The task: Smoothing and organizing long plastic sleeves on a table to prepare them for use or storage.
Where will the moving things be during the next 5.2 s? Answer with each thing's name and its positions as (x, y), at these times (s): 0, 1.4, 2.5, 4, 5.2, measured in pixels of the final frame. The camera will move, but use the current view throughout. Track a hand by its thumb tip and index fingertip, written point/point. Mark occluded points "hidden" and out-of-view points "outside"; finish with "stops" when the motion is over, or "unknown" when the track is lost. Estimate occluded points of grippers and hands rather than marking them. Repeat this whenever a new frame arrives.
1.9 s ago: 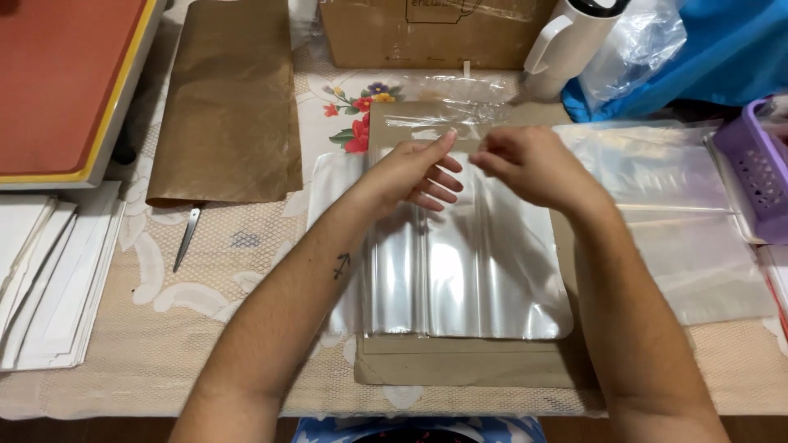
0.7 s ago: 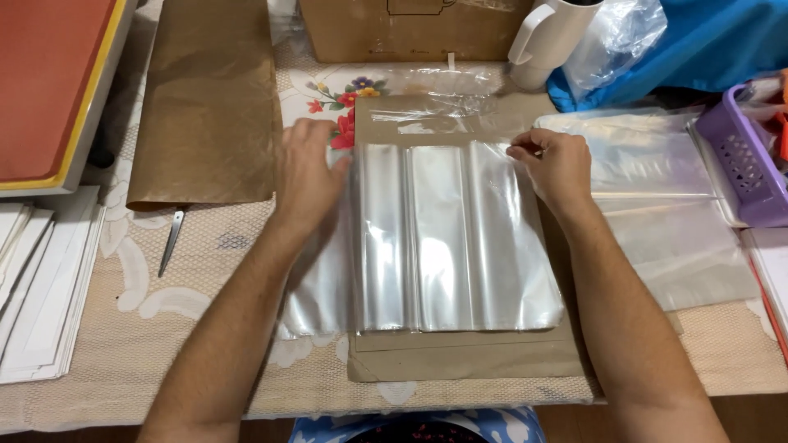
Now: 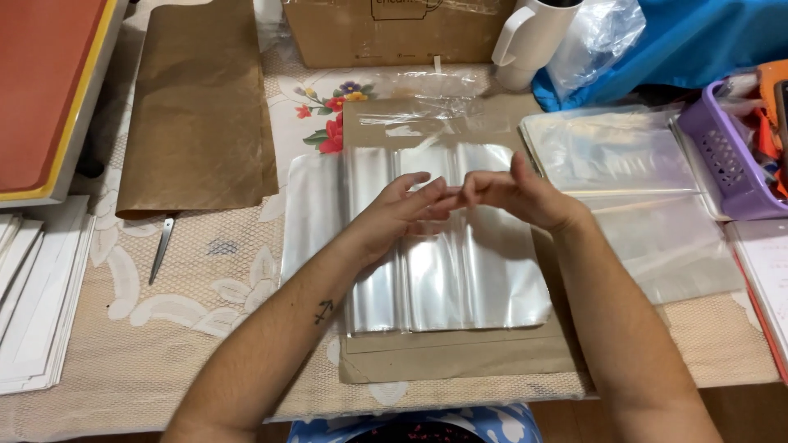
left hand: (440, 181)/(428, 185) (413, 215)/(408, 189) (292, 206)/(281, 178) (453, 175)/(416, 156) (277, 188)/(264, 160)
right hand: (525, 144)/(466, 203) (474, 158)/(482, 179) (478, 181)/(495, 134) (476, 164)/(470, 133) (496, 166)/(509, 133)

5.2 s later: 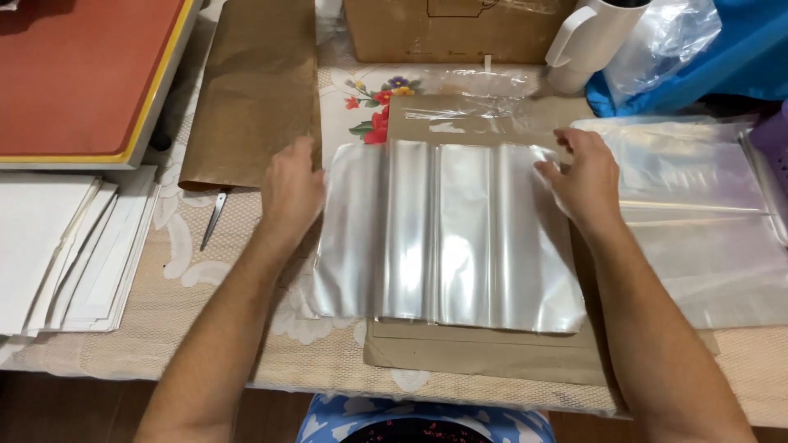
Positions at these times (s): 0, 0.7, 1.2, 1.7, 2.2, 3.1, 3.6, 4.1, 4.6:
left hand: (321, 173)/(312, 146) (438, 245)/(417, 194) (400, 241)/(374, 196) (447, 275)/(431, 218) (456, 280)/(439, 220) (334, 179)/(320, 160) (343, 183)/(331, 171) (366, 196)/(341, 211) (359, 207)/(344, 189)
right hand: (539, 168)/(557, 135) (444, 225)/(444, 187) (443, 225)/(441, 188) (478, 207)/(488, 165) (492, 215)/(512, 177) (508, 207)/(542, 158) (526, 190)/(564, 146) (521, 195)/(557, 154) (523, 192)/(560, 150)

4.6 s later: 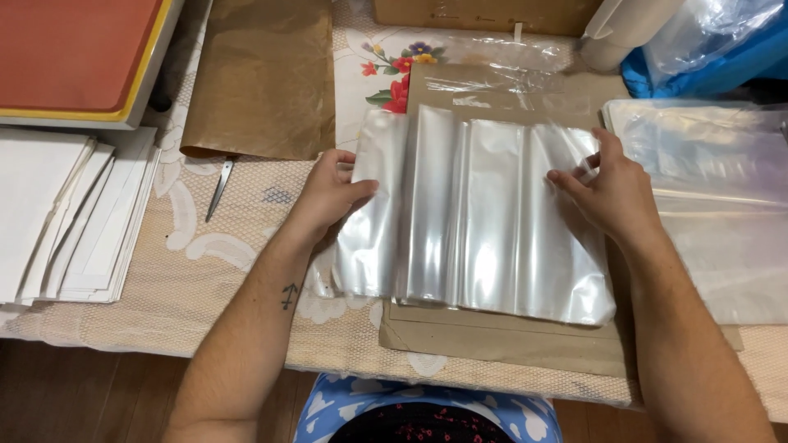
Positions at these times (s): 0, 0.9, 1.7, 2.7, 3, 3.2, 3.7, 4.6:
left hand: (376, 183)/(359, 163) (344, 193)/(340, 144) (375, 153)/(347, 113) (420, 139)/(415, 118) (498, 142)/(478, 134) (505, 135)/(486, 135) (389, 153)/(366, 111) (431, 160)/(432, 119)
right hand: (551, 175)/(593, 132) (551, 176)/(591, 132) (521, 138)/(518, 104) (464, 146)/(472, 136) (458, 188)/(509, 128) (502, 172)/(523, 133) (507, 172)/(504, 171) (500, 200)/(535, 152)

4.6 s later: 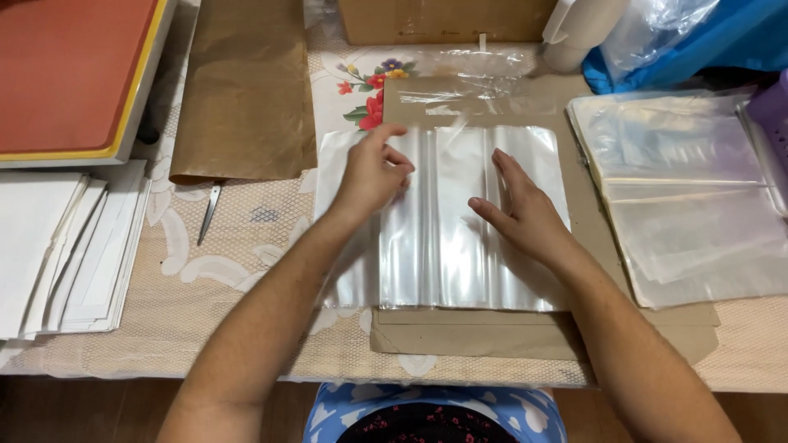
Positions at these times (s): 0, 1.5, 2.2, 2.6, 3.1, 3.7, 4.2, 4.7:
left hand: (406, 170)/(403, 132) (480, 277)/(483, 207) (466, 202)/(461, 165) (426, 182)/(390, 127) (320, 204)/(301, 152) (393, 202)/(384, 172) (459, 171)/(450, 177) (349, 190)/(345, 158)
right hand: (470, 203)/(501, 155) (512, 186)/(545, 140) (574, 163)/(504, 147) (539, 187)/(481, 151) (503, 183)/(537, 134) (521, 186)/(530, 134) (565, 173)/(484, 164) (516, 176)/(530, 138)

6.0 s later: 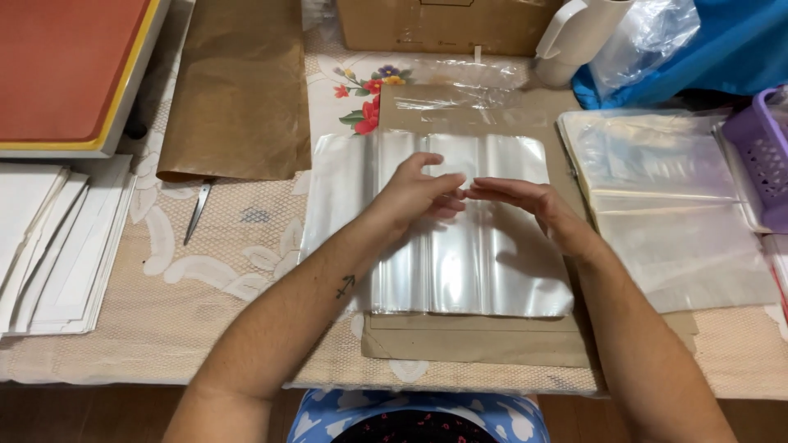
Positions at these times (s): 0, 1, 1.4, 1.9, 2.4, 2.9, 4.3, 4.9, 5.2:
left hand: (464, 177)/(440, 164) (343, 172)/(332, 149) (484, 190)/(457, 169) (425, 187)/(410, 148) (322, 202)/(304, 159) (351, 171)/(336, 139) (358, 187)/(353, 163) (324, 187)/(291, 144) (435, 191)/(427, 171)
right hand: (556, 195)/(477, 180) (507, 188)/(516, 148) (590, 156)/(568, 114) (554, 195)/(529, 127) (500, 194)/(540, 141) (503, 197)/(531, 140) (504, 186)/(538, 143) (512, 186)/(534, 136) (535, 167)/(538, 127)

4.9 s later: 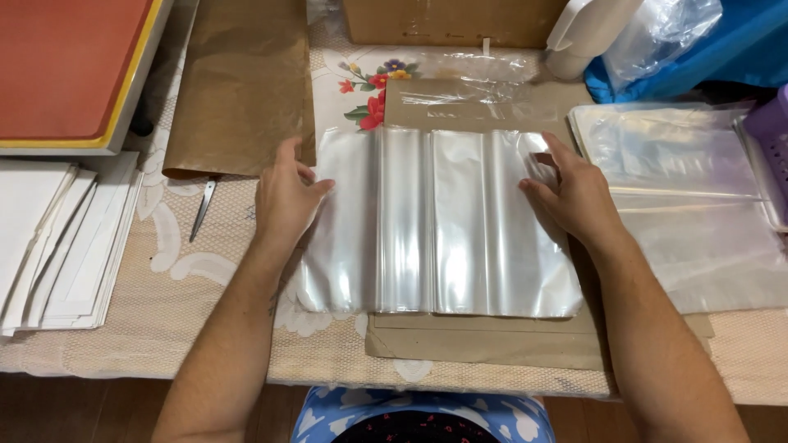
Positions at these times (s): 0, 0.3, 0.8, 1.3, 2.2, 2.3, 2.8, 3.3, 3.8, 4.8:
left hand: (331, 185)/(298, 142) (443, 190)/(435, 169) (485, 170)/(478, 156) (317, 169)/(305, 143) (457, 177)/(446, 149) (429, 172)/(419, 141) (325, 167)/(312, 140) (369, 159)/(365, 135) (497, 163)/(477, 173) (391, 170)/(382, 145)
right hand: (523, 184)/(546, 133) (547, 166)/(550, 124) (591, 170)/(560, 118) (509, 189)/(556, 129) (537, 175)/(523, 137) (517, 185)/(532, 138) (513, 188)/(547, 135) (519, 186)/(543, 138) (588, 158)/(521, 134) (517, 175)/(521, 145)

